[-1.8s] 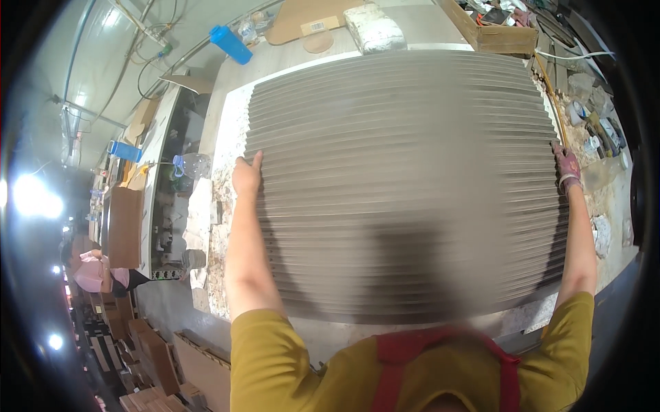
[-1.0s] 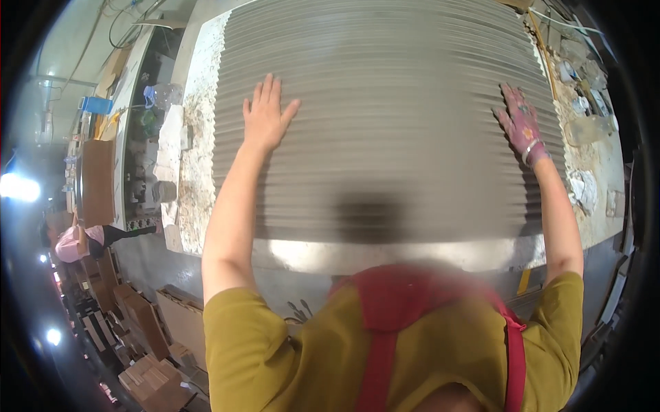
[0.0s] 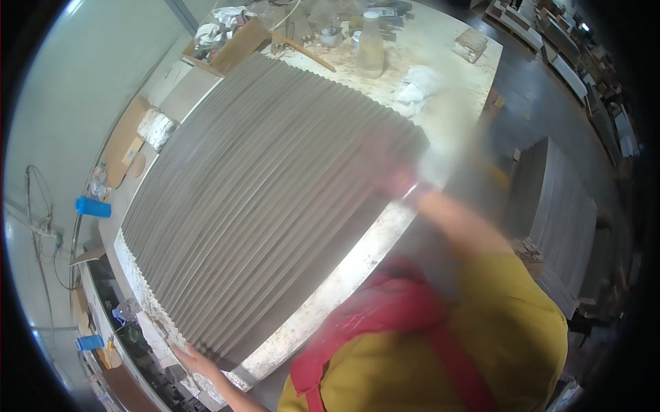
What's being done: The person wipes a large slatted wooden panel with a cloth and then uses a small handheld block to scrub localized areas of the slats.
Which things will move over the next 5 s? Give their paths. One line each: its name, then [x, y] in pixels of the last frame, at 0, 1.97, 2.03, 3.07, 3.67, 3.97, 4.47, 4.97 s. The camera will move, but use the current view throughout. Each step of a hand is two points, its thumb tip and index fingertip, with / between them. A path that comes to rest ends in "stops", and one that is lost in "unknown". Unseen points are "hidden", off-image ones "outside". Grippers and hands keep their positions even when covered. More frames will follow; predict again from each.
white cloth: [418, 90] [324, 158] [292, 228] [381, 104] [261, 249] [258, 299] [204, 374] [179, 335]
left hand: [184, 346]/[173, 345] [289, 294]/[267, 275] [288, 293]/[267, 275] [252, 290]/[242, 270] [244, 293]/[252, 261] [281, 295]/[248, 288] [214, 355]/[211, 347] [197, 335]/[188, 337]
right hand: [362, 165]/[363, 136] [353, 143]/[342, 126] [319, 217]/[296, 203] [403, 102]/[398, 89] [292, 243]/[278, 221] [317, 259]/[291, 222] [328, 244]/[307, 215] [329, 242]/[308, 218]

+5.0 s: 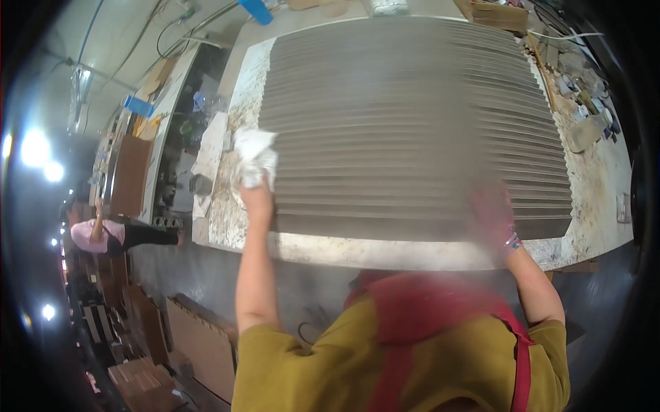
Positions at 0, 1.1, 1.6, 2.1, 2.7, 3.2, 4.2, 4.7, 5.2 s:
white cloth: [255, 157] [414, 118] [421, 89] [352, 51] [332, 28] [302, 35] [393, 30] [479, 35] [552, 74]
left hand: [275, 171]/[261, 164] [407, 137]/[405, 125] [435, 104]/[431, 81] [362, 62]/[356, 57] [358, 37]/[352, 31] [295, 48]/[291, 46] [342, 89]/[339, 70] [335, 89]/[333, 72] [332, 87]/[333, 70]
right hand: [465, 219]/[471, 187] [509, 126]/[513, 108] [508, 124]/[511, 105] [512, 128]/[514, 107] [513, 132]/[515, 109] [511, 133]/[514, 110] [388, 50]/[383, 36] [470, 49]/[470, 44] [552, 55]/[546, 40]

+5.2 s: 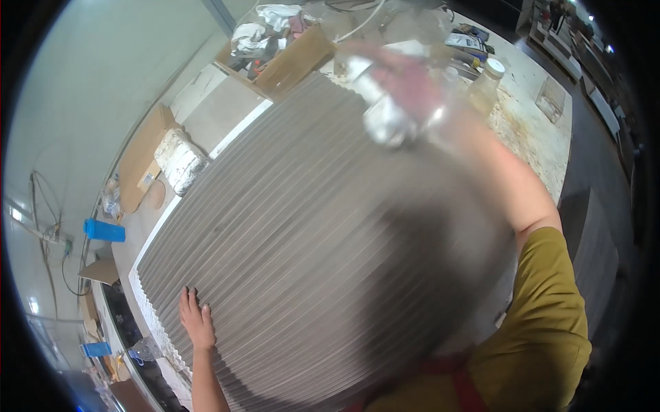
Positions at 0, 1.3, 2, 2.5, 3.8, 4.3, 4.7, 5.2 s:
large slatted wooden panel: [309, 242] [309, 242] [299, 255] [295, 254] [282, 262] [297, 253] stops
white cloth: [384, 103] [504, 150] stops
left hand: [206, 310]/[192, 292] [199, 376]/[189, 374] [152, 288]/[151, 298] [151, 278]/[142, 288] [168, 224]/[162, 224] [181, 220]/[168, 216] [204, 233]/[187, 223] [254, 316]/[227, 300]
right hand: [367, 76]/[344, 61] [462, 148]/[456, 124] [346, 76]/[364, 78] [336, 72]/[349, 64] [284, 99]/[282, 92] [264, 141]/[259, 119] [271, 226]/[255, 197] [345, 234]/[332, 200]

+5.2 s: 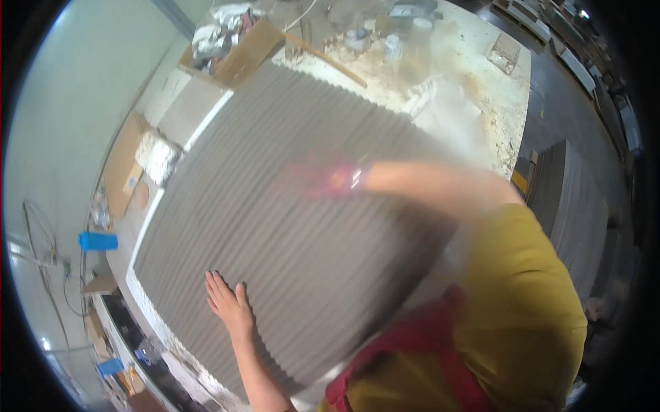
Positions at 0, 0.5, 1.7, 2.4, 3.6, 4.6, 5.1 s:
small gray block: [190, 370] [190, 370] [190, 370] [191, 363] [214, 402] [214, 409] [212, 408]
left hand: [239, 286]/[213, 275] [323, 358]/[287, 350] outside outside outside outside outside
right hand: [306, 195]/[291, 168] [431, 168]/[421, 145] [249, 385]/[248, 378] [196, 371]/[186, 356] [209, 400]/[215, 404] [210, 407]/[214, 411] [211, 406]/[213, 410]

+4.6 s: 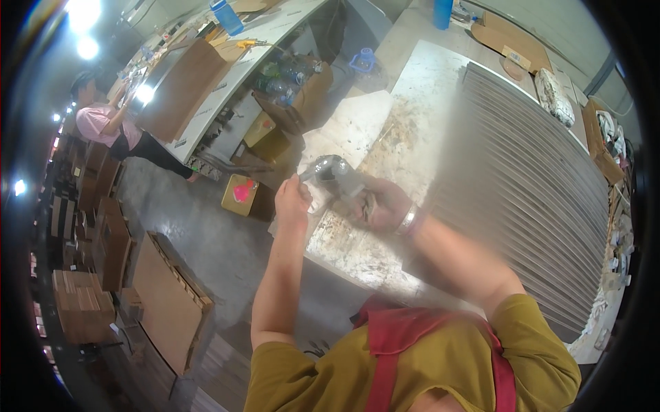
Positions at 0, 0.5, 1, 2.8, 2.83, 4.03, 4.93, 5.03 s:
thin metal putty scraper: [310, 173] [329, 185] [338, 190] [332, 185] [336, 187] [336, 182] [345, 189] [338, 181]
left hand: [298, 176]/[298, 182] [314, 184]/[314, 191] [318, 190]/[320, 199] [318, 211]/[321, 199] [317, 210]/[319, 198] [327, 203]/[333, 199] [335, 204]/[336, 202] [328, 202]/[329, 201]
right hand: [361, 176]/[341, 182] [361, 179]/[347, 181] [365, 173]/[348, 176] [364, 169]/[350, 177] [363, 169]/[349, 178] [351, 182]/[355, 165] [367, 171]/[359, 180] [369, 173]/[360, 181]

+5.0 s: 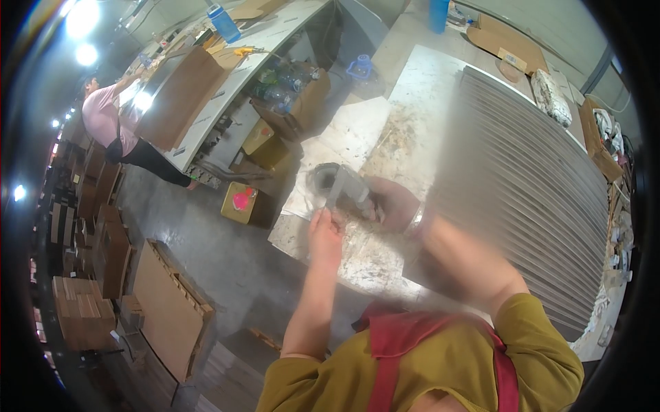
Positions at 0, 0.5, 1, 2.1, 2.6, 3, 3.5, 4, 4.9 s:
small gray block: [353, 184] [363, 184] [343, 174] [345, 175] [339, 179] [342, 175] [337, 179] [351, 178] [334, 163]
thin metal putty scraper: [336, 188] [312, 179] [311, 175] [307, 179] [317, 181] [336, 190] [325, 186] [318, 179] [328, 178]
left hand: [327, 210]/[328, 208] [308, 185]/[304, 188] [297, 174]/[293, 183] [287, 188]/[293, 198] [303, 197]/[305, 202] [319, 202]/[324, 207] [316, 195]/[320, 201] [301, 186]/[304, 195] [324, 184]/[318, 186]
right hand: [367, 179]/[359, 188] [369, 179]/[361, 187] [349, 178]/[348, 167] [356, 173]/[342, 180] [352, 174]/[340, 179] [353, 174]/[341, 179] [352, 177]/[343, 185] [367, 176]/[354, 184] [340, 167]/[341, 164]

